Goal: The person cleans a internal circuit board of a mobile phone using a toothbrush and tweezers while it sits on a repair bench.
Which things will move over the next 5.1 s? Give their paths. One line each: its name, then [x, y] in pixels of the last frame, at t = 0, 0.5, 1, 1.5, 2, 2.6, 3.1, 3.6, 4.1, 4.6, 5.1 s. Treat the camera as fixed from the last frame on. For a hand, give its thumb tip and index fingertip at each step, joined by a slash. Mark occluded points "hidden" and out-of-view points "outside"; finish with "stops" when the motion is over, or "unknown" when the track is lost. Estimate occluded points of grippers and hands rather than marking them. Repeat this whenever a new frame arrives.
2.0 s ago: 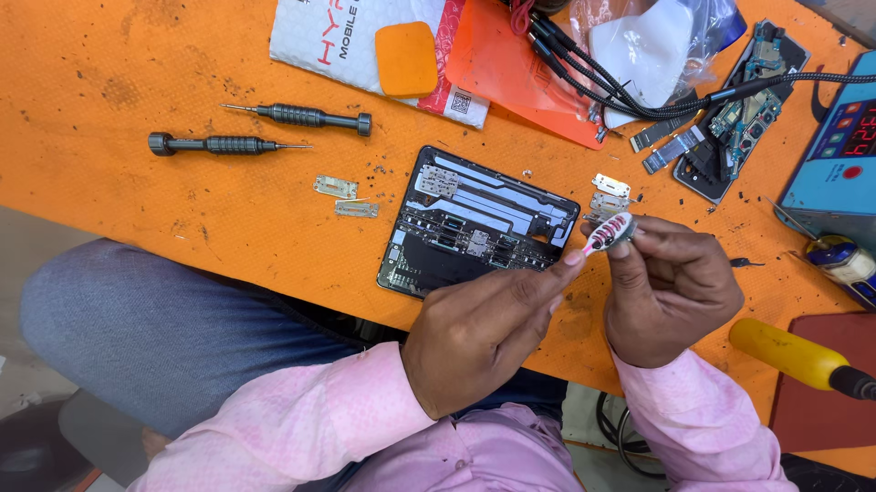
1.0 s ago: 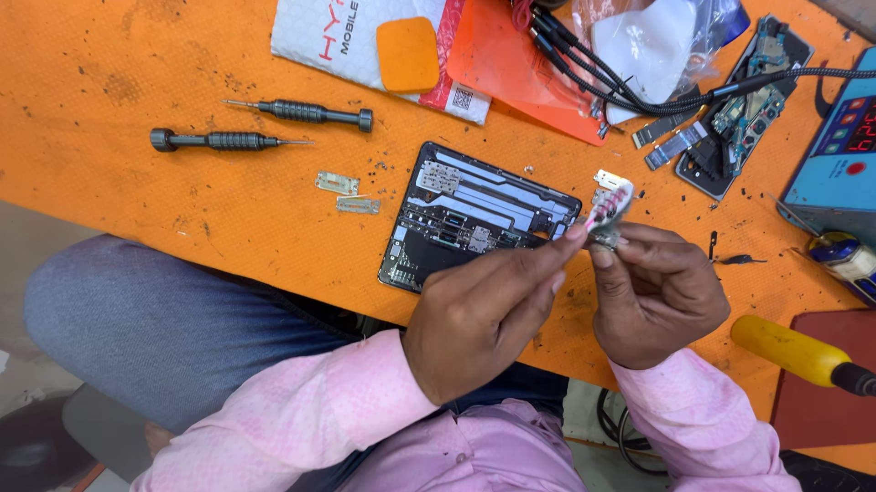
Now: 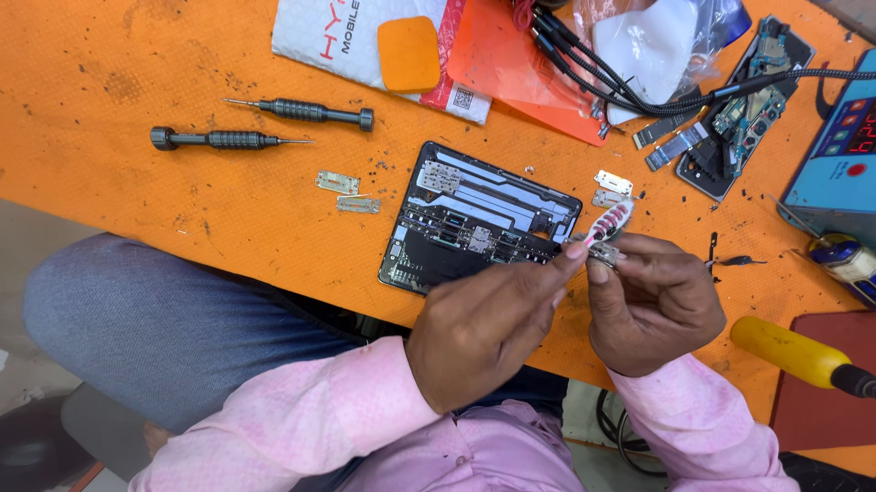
pink and white toothbrush: [598, 232] [594, 246] [619, 256] [604, 275] [610, 246] [599, 240] [589, 241] [591, 256] [607, 237] [593, 252] [609, 234]
small perforated metal phone part: [605, 253] [620, 240] [596, 257] [618, 235] [605, 234] [625, 244] [625, 238] [618, 232] [613, 225] [618, 227] [614, 240]
left hand: [552, 299]/[578, 246] [530, 303]/[577, 250] [539, 307]/[598, 267] [538, 316]/[594, 274] [540, 302]/[591, 253] [541, 299]/[571, 254] [543, 298]/[575, 247] [529, 308]/[575, 260] [540, 289]/[590, 244] [531, 304]/[581, 260] [545, 291]/[590, 246]
right hand: [603, 264]/[629, 261] [640, 246]/[632, 227] [604, 269]/[588, 249] [642, 242]/[622, 223] [622, 252]/[614, 225] [618, 254]/[645, 254] [622, 250]/[647, 252] [633, 248]/[631, 234] [632, 239]/[627, 222] [638, 238]/[630, 215] [627, 242]/[618, 231]

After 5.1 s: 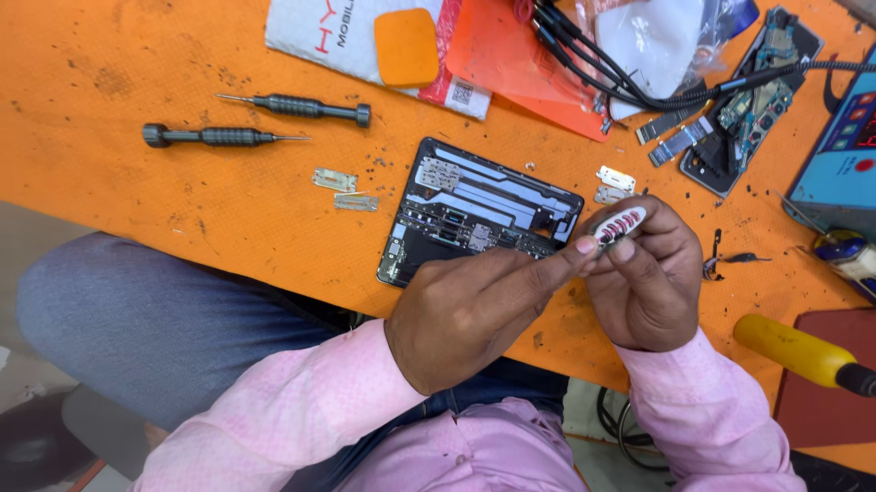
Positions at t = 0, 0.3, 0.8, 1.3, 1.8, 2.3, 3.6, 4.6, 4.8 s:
pink and white toothbrush: [605, 234] [604, 231] [589, 247] [560, 243] [587, 250] [587, 247] [589, 250] [601, 249] [598, 250]
small perforated metal phone part: [610, 239] [608, 239] [617, 225] [629, 217] [597, 236] [605, 228] [617, 226] [616, 231] [608, 229]
left hand: [540, 291]/[585, 246] [538, 292]/[582, 244] [536, 298]/[576, 250] [510, 294]/[542, 249] [515, 302]/[576, 258] [522, 299]/[571, 257] [525, 303]/[571, 259] [534, 301]/[581, 256] [533, 301]/[578, 255]
right hand: [623, 241]/[614, 230] [620, 244]/[609, 232] [631, 237]/[621, 224] [647, 229]/[641, 215] [616, 254]/[611, 241] [616, 245]/[617, 232] [628, 242]/[627, 226] [623, 252]/[622, 238] [623, 250]/[623, 236]

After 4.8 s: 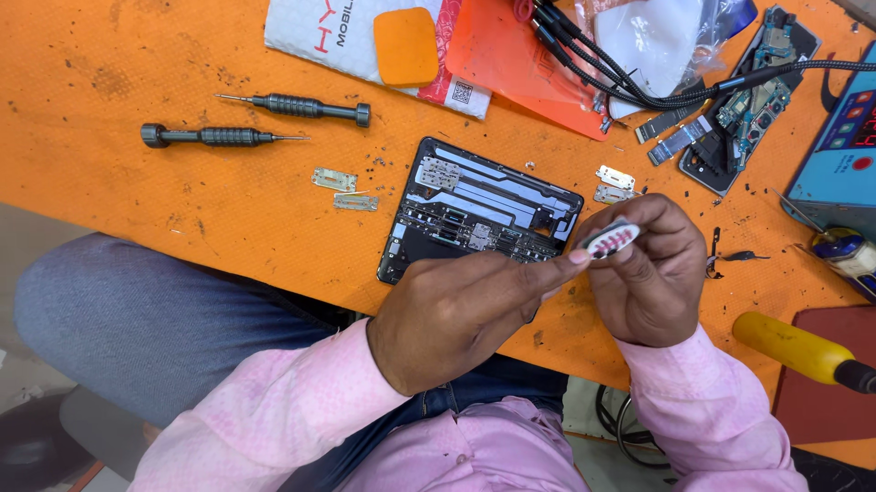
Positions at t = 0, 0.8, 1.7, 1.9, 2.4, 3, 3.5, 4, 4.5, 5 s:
pink and white toothbrush: [598, 249] [602, 248] [606, 251] [599, 251] [583, 251] [602, 242] [586, 255] [599, 244] [571, 248] [588, 239]
small perforated metal phone part: [609, 228] [617, 227] [622, 228] [618, 229] [626, 237] [600, 233] [615, 229] [595, 237] [582, 232] [560, 250]
left hand: [533, 300]/[579, 253] [544, 299]/[580, 253] [549, 302]/[586, 256] [545, 303]/[581, 255] [527, 305]/[563, 256] [530, 298]/[578, 256] [530, 307]/[572, 255] [534, 297]/[579, 251] [525, 298]/[558, 253] [539, 289]/[574, 242]
right hand: [624, 249]/[624, 235] [628, 247]/[629, 231] [631, 254]/[630, 240] [627, 250]/[626, 236] [631, 250]/[630, 235] [609, 258]/[608, 246] [626, 245]/[628, 224] [607, 255]/[609, 242] [594, 247]/[590, 226] [577, 253]/[573, 233]

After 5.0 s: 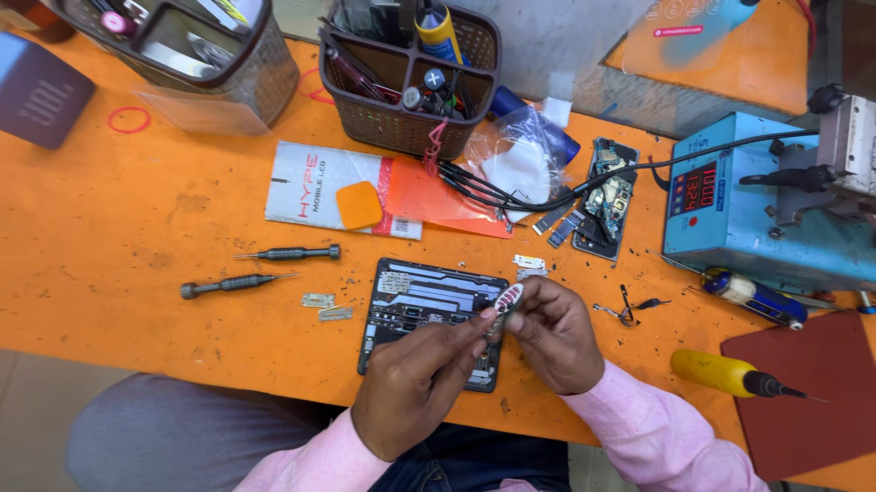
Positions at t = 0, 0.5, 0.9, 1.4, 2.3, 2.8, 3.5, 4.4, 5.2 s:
pink and white toothbrush: [501, 306] [501, 312] [495, 314] [502, 309] [479, 309] [487, 312] [464, 299] [490, 321] [499, 318]
small perforated metal phone part: [500, 321] [511, 303] [517, 296] [511, 313] [525, 314] [527, 287] [479, 330] [527, 320] [536, 301]
left hand: [477, 353]/[487, 310] [473, 360]/[484, 317] [469, 359]/[483, 313] [475, 355]/[489, 311] [455, 357]/[462, 315] [449, 361]/[476, 319] [462, 346]/[452, 297] [463, 370]/[465, 325] [457, 370]/[487, 325]
right hand: [513, 321]/[507, 306] [526, 310]/[519, 297] [531, 305]/[527, 290] [523, 317]/[520, 302] [537, 319]/[535, 308] [542, 294]/[540, 280] [489, 343]/[485, 340] [534, 337]/[518, 304] [545, 315]/[532, 291]

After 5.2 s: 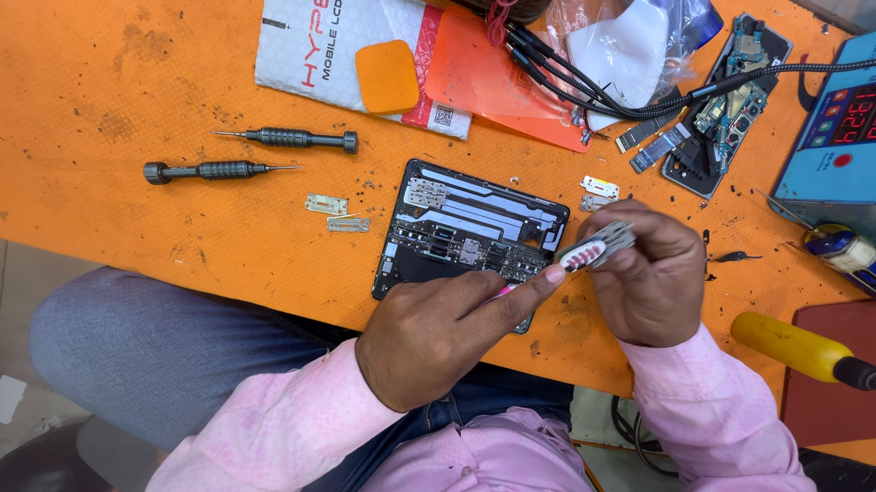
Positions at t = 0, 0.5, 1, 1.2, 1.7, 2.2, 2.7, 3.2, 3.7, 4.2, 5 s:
pink and white toothbrush: [571, 261] [576, 253] [573, 261] [581, 251] [582, 266] [573, 276] [570, 266] [583, 259] [574, 263] [580, 254] [590, 259]
small perforated metal phone part: [612, 241] [574, 249] [590, 251] [580, 250] [598, 253] [614, 256] [580, 275] [588, 253] [612, 241] [586, 253] [597, 255]
left hand: [503, 316]/[556, 271] [510, 310]/[560, 266] [509, 319]/[558, 274] [512, 309]/[565, 267] [512, 313]/[568, 274] [518, 327]/[554, 276] [512, 313]/[559, 273] [514, 312]/[569, 272] [513, 316]/[562, 274] [517, 308]/[566, 267] [523, 315]/[573, 271]
right hand: [623, 260]/[606, 226] [588, 275]/[571, 242] [604, 274]/[585, 235] [584, 280]/[566, 247] [609, 275]/[592, 242] [624, 284]/[602, 246] [583, 291]/[568, 258] [599, 282]/[578, 242] [621, 258]/[603, 229] [591, 280]/[571, 248] [608, 282]/[585, 247]

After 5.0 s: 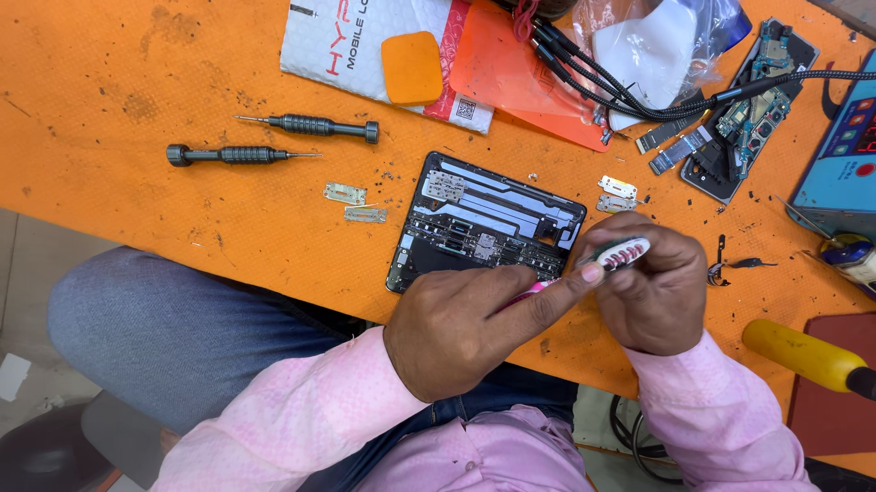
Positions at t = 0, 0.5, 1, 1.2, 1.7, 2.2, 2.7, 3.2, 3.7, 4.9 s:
pink and white toothbrush: [606, 260] [582, 274] [580, 269] [569, 253] [597, 264] [591, 264] [517, 222] [521, 228] [527, 228] [553, 270]
small perforated metal phone part: [610, 257] [636, 263] [639, 245] [647, 255] [602, 272] [604, 255] [565, 280] [554, 283] [556, 285] [576, 247]
left hand: [536, 313]/[590, 271] [514, 314]/[564, 287] [519, 321]/[566, 283] [510, 309]/[549, 264] [526, 309]/[576, 272] [522, 311]/[579, 275] [536, 302]/[530, 258] [534, 294]/[530, 270] [536, 296]/[528, 286] [543, 317]/[549, 294]
right hand: [621, 284]/[598, 248] [648, 287]/[623, 250] [654, 266]/[633, 235] [665, 275]/[641, 239] [602, 291]/[588, 255] [615, 279]/[602, 244] [575, 297]/[559, 261] [553, 298]/[554, 270] [558, 298]/[557, 280] [572, 286]/[562, 266]

